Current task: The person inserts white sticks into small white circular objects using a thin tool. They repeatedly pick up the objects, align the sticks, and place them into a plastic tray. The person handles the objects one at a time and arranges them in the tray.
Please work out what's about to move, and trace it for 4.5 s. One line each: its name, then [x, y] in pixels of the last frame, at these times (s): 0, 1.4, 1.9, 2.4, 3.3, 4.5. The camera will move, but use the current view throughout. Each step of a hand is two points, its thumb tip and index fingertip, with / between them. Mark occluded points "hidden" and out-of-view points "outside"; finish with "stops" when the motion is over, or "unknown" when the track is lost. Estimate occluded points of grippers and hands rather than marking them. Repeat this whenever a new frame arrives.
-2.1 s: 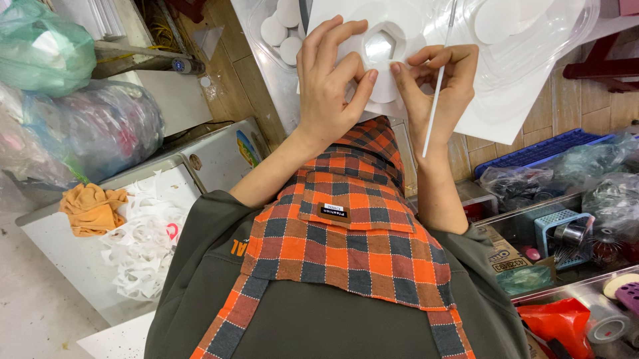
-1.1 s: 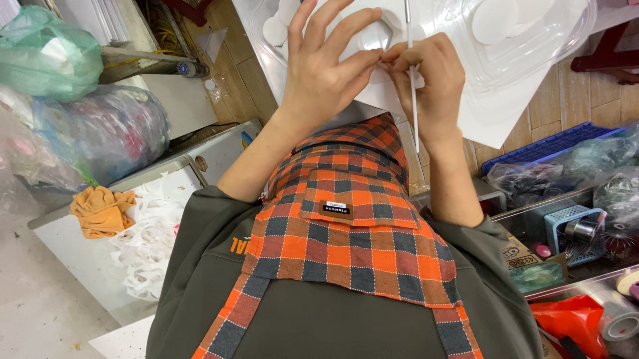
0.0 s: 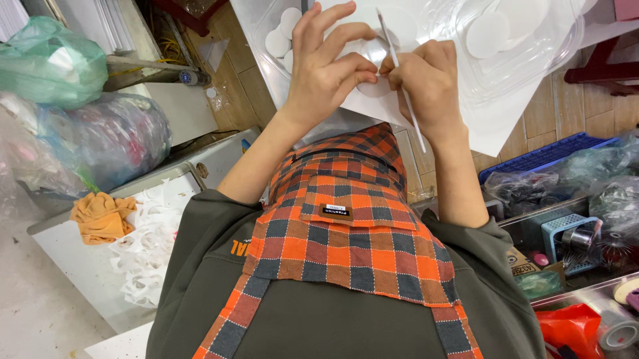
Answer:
thin white brush: [401, 81] hidden hidden hidden [448, 91] [506, 99]
white flower-shaped piece with ring center: [375, 55] [393, 55] stops
thin white disc: hidden [346, 85] [348, 81] [343, 75] [355, 73] [359, 95]
left hand: [373, 78]/[366, 70] [343, 58]/[349, 66] [335, 52]/[345, 66] [330, 44]/[359, 40] [342, 45]/[368, 31] [352, 68]/[363, 67]

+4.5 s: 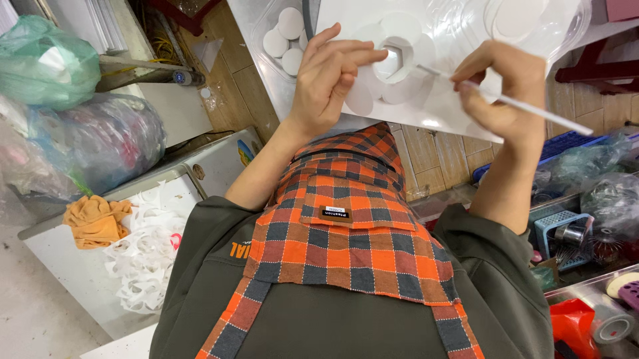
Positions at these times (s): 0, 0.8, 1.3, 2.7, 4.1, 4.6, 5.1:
thin white brush: [504, 100] [469, 96] [453, 77] [435, 101] hidden hidden outside
white flower-shaped piece with ring center: [393, 60] [393, 60] [393, 60] [406, 73] [414, 64] [418, 64] [416, 71]
square white board: [441, 35] [441, 35] [441, 35] [445, 38] outside stops
thin white disc: [358, 96] [372, 87] [396, 65] [403, 90] hidden hidden hidden
left hand: [352, 68]/[362, 68] [367, 66]/[370, 67] [387, 64]/[369, 55] [384, 97]/[381, 85] [394, 89]/[383, 77] [395, 93]/[391, 80] [395, 90]/[389, 87]
right hand: [462, 87]/[460, 84] [435, 93]/[439, 87] [407, 63]/[441, 69] [411, 90]/[426, 103] unknown

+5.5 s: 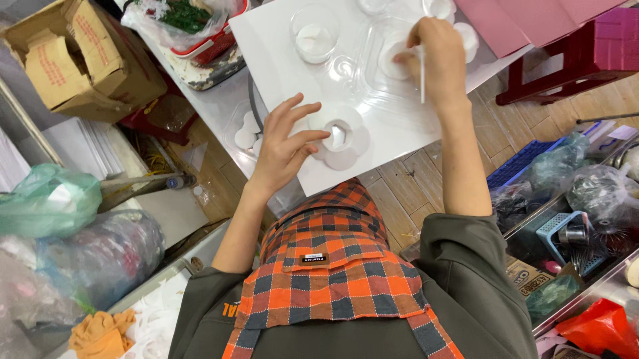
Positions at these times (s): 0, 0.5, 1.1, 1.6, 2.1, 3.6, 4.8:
thin white brush: [421, 60] [421, 126] [394, 123] [364, 126] [363, 126] [373, 149] [403, 103]
white flower-shaped piece with ring center: [337, 136] [334, 141] [324, 144] [324, 144] [324, 144] [348, 132] [343, 132]
square white board: [349, 72] [349, 72] [349, 72] [349, 72] [349, 72] [347, 68] [345, 88]
thin white disc: [397, 60] [368, 109] [348, 130] [325, 138] [324, 140] [345, 146] hidden
left hand: [322, 147]/[325, 136] [328, 153]/[325, 140] [310, 141]/[307, 112] [311, 135]/[313, 111] [322, 143]/[316, 115] [343, 147]/[335, 145] [345, 150]/[336, 148]
right hand: [398, 56]/[415, 47] [384, 103]/[401, 102] [356, 127]/[381, 116] [333, 138]/[353, 123] [332, 138]/[350, 123] [355, 147]/[365, 153] [402, 96]/[387, 81]

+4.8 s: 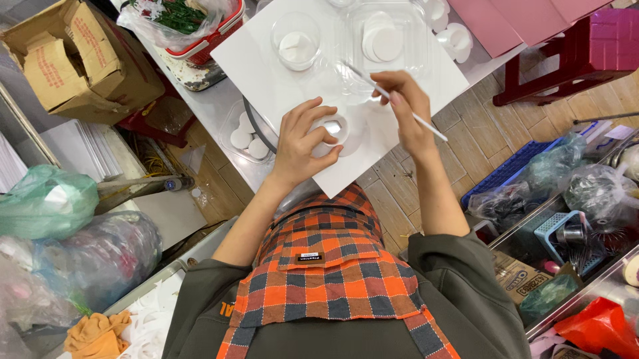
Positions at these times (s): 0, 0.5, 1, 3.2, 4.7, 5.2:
thin white brush: [393, 101] [403, 81] [413, 61] [445, 96] hidden hidden
left hand: [337, 148]/[327, 146] [340, 150]/[325, 148] [343, 149]/[327, 145] [337, 143]/[327, 140] [323, 148]/[321, 141] [319, 141]/[314, 134]

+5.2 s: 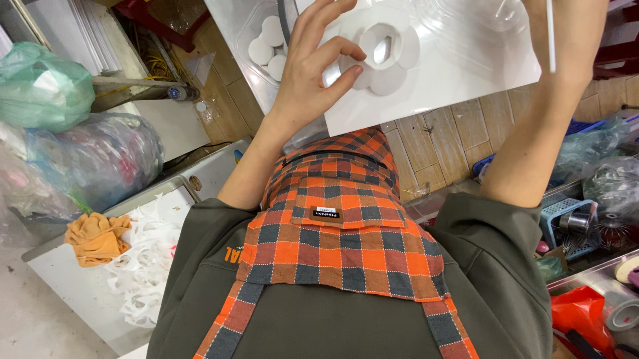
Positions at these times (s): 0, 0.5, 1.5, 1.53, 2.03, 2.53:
thin white brush: hidden [515, 57] [422, 68] [421, 68] [413, 74] [415, 81]
thin white disc: hidden hidden [381, 55] [382, 55] [378, 57] [379, 69]
left hand: [358, 70]/[354, 59] [372, 65]/[363, 46] [378, 62]/[359, 55] [378, 62]/[359, 55] [376, 62]/[360, 44] [373, 76]/[367, 64]

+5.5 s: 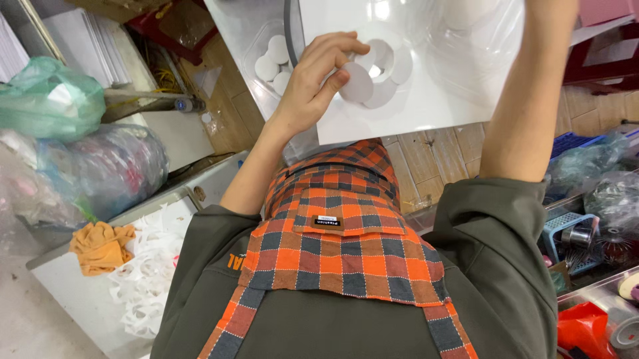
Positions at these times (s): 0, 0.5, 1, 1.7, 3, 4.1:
thin white brush: hidden hidden hidden [453, 85] [426, 87] [409, 100]
thin white disc: [354, 83] [352, 80] [343, 79] [343, 74] [375, 73] [377, 79]
left hand: [350, 73]/[343, 77] [347, 69]/[343, 78] [326, 58]/[346, 60] [325, 54]/[338, 60] [368, 70]/[355, 69] [372, 87]/[367, 75]

